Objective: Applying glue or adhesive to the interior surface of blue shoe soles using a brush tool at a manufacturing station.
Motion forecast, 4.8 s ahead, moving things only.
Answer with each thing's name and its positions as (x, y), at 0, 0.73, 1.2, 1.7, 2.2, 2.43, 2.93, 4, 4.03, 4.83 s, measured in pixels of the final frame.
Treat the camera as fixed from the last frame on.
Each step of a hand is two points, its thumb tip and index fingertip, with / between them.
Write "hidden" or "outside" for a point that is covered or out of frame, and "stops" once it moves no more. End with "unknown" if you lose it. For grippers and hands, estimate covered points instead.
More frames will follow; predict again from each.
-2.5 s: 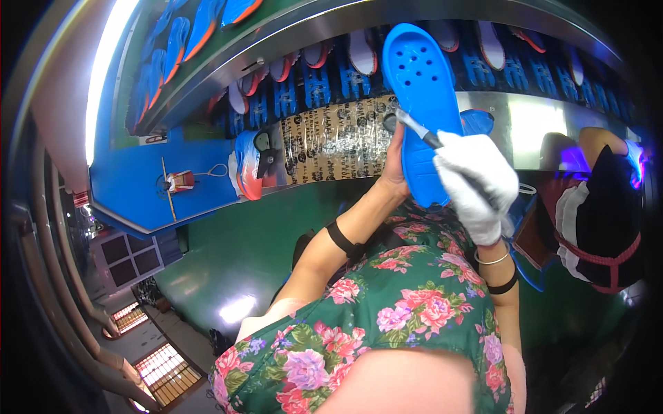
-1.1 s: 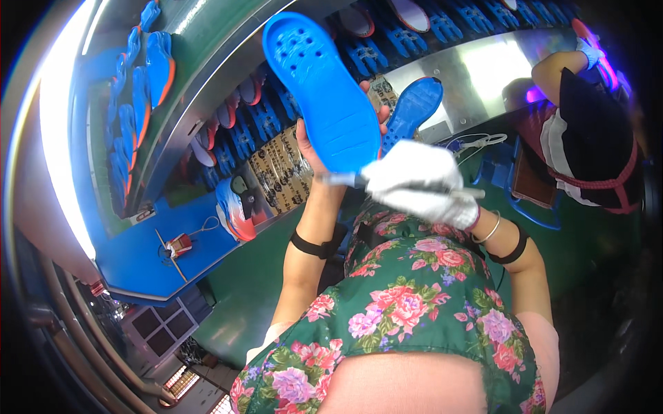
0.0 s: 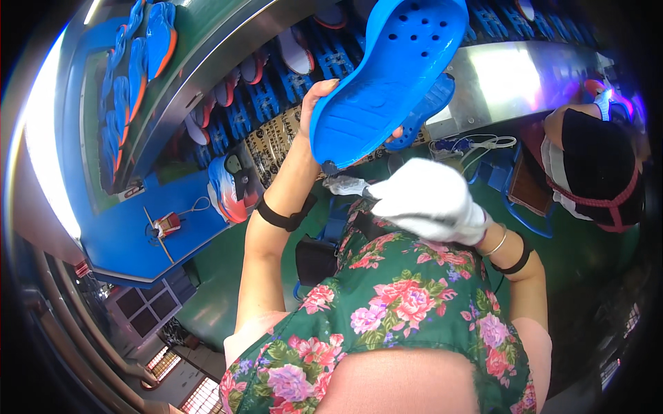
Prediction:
glue brush with black handle: (373, 191) (405, 115) (407, 161) (398, 134) (404, 137) (418, 136) (459, 136) (396, 100) (392, 100) (376, 85)
blue shoe sole with orange edge: (385, 85) (377, 89) (330, 102) (199, 8) (190, 5) (179, 8) stops
left hand: (325, 74)/(397, 82) (326, 91)/(389, 88) (273, 125)/(350, 91) (176, 63)/(221, 25) (216, 10)/(145, 32) outside unknown
right hand: (394, 211)/(381, 204) (419, 132)/(416, 119) (421, 168)/(419, 160) (402, 142)/(399, 129) (410, 142)/(406, 132) (423, 140)/(418, 129) (458, 139)/(455, 131) (410, 121)/(408, 92) (407, 123)/(406, 93) (391, 130)/(383, 111)

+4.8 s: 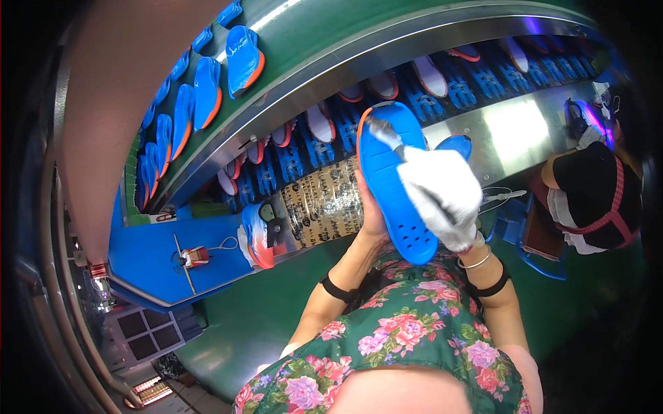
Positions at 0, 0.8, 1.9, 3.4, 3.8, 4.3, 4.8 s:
glue brush with black handle: (404, 152) (388, 204) (394, 238) (436, 175) (430, 197) (428, 197) (398, 147)
blue shoe sole with orange edge: (394, 182) (376, 170) (367, 155) (413, 187) (411, 188) (401, 181) (399, 180)
left hand: (351, 170)/(399, 152) (324, 167)/(374, 151) (313, 148)/(378, 140) (389, 166)/(423, 166) (394, 187)/(416, 188) (373, 190)/(417, 175) (374, 192)/(408, 178)
right hand: (413, 185)/(409, 171) (397, 228)/(385, 217) (404, 249)/(400, 242) (443, 183)/(440, 171) (439, 204)/(437, 194) (439, 209)/(437, 197) (415, 178)/(404, 165)

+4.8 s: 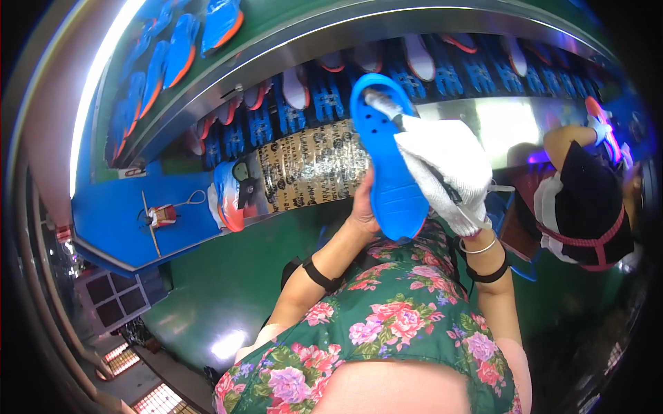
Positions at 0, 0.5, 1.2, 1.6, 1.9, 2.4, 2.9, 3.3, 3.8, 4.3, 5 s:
glue brush with black handle: (402, 122) (397, 137) (398, 150) (386, 161) (398, 167) (394, 196) (413, 184) (402, 209) (408, 199) (417, 190) (449, 187)
blue shoe sole with orange edge: (390, 157) (373, 156) (357, 125) (362, 107) (364, 111) (376, 99) (412, 106) (427, 119) (443, 132) (417, 112) (366, 108)
left hand: (360, 165)/(397, 156) (369, 154)/(402, 144) (350, 133)/(396, 119) (332, 125)/(394, 105) (332, 123)/(393, 103) (330, 116)/(401, 96) (356, 116)/(425, 114) (371, 111)/(430, 127) (376, 108)/(431, 128) (367, 98)/(432, 115) (311, 120)/(386, 104)
right hand: (414, 158)/(406, 142) (411, 157)/(407, 151) (406, 172)/(403, 158) (399, 191)/(390, 178) (406, 198)/(400, 185) (407, 213)/(403, 203) (418, 208)/(419, 196) (415, 230)/(415, 221) (414, 230)/(410, 223) (425, 206)/(426, 195) (456, 204)/(460, 194)

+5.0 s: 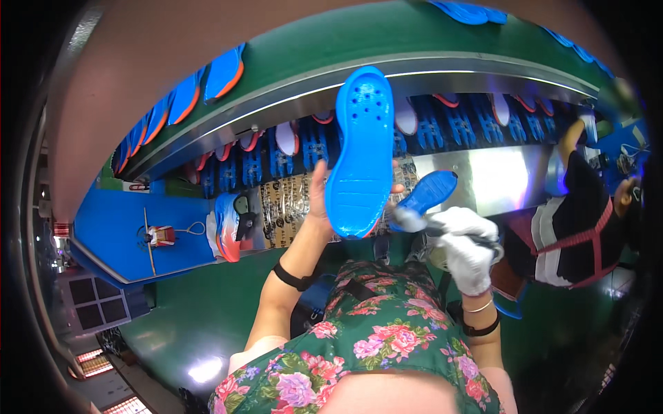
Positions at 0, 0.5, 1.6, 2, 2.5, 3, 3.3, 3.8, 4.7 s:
glue brush with black handle: (433, 225) (409, 208) (443, 222) (452, 211) (438, 201) (433, 164) (410, 191) (422, 186) (399, 236)
blue shoe sole with orange edge: (363, 153) (276, 67) (272, 43) stops
blue shoe sole with orange edge: (463, 12) hidden (459, 12) (396, 79) (417, 185) (409, 204) (404, 204) (404, 209) (387, 189)
left hand: (315, 160)/(382, 149) (245, 66)/(283, 43) (448, 8)/(430, 1) (373, 124)/(341, 85) (359, 186)/(393, 164) (355, 178)/(405, 168) (358, 183)/(404, 176) (335, 189)/(404, 180) (330, 176)/(398, 179)
right hand: (439, 240)/(442, 231) (417, 213)/(417, 202) (445, 227)/(443, 219) (455, 217)/(452, 208) (444, 217)/(451, 196) (435, 206)/(440, 183) (419, 216)/(420, 196) (426, 211)/(430, 199) (407, 256)/(405, 244)

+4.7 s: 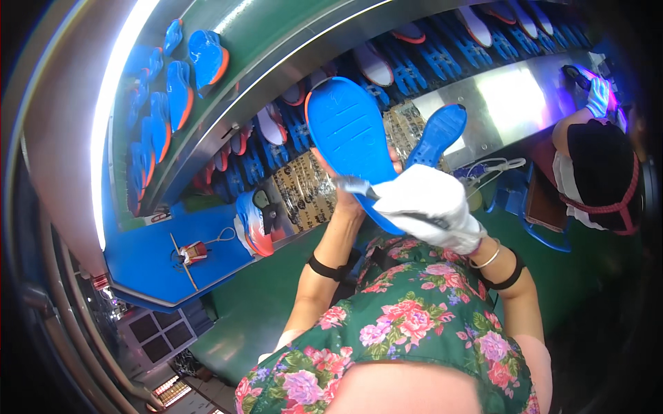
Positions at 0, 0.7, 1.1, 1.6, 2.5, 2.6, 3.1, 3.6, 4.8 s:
glue brush with black handle: (377, 195) (378, 192) (385, 213) (393, 201) (433, 144) (433, 151) (442, 154) (426, 92) (404, 141)
blue shoe sole with orange edge: (354, 150) (341, 124) (339, 128) (388, 132) (413, 144) (412, 142) (417, 134) (409, 140) (370, 109)
left hand: (307, 154)/(377, 135) (299, 133)/(366, 120) (296, 125)/(359, 104) (333, 96)/(408, 102) (398, 126)/(422, 118) (408, 143)/(425, 138) (377, 141)/(426, 130) (383, 150)/(414, 137) (339, 124)/(403, 100)
right hand: (393, 213)/(383, 202) (395, 214)/(387, 207) (402, 230)/(396, 222) (408, 232)/(396, 220) (445, 159)/(443, 146) (446, 165)/(443, 154) (450, 167)/(453, 157) (440, 137)/(428, 111) (415, 174)/(409, 161)

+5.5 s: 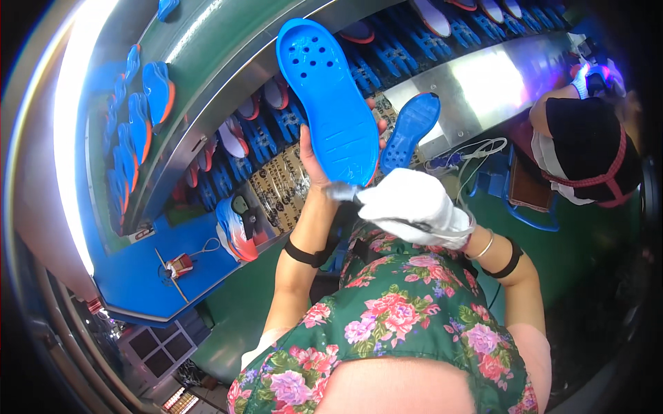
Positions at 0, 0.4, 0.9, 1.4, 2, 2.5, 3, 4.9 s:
glue brush with black handle: (363, 195) (369, 208) (370, 207) (367, 212) (392, 151) (394, 148) (423, 155) (365, 138)
blue shoe sole with orange edge: (331, 106) (340, 112) (360, 123) (338, 116) (283, 143) (172, 74) (166, 92) (127, 103)
blue shoe sole with orange edge: hidden hidden hidden hidden hidden outside hidden (348, 148)
left hand: (293, 128)/(363, 101) (301, 130)/(371, 105) (320, 119)/(383, 113) (307, 113)/(374, 99) (282, 145)/(345, 116) (168, 105)/(196, 57) (169, 109)/(169, 104) (295, 153)/(347, 125)
right hand: (379, 212)/(371, 204) (381, 218)/(378, 211) (390, 228)/(382, 220) (379, 223)/(375, 215) (409, 162)/(403, 149) (405, 153)/(401, 142) (430, 158)/(427, 147) (388, 151)/(381, 127)

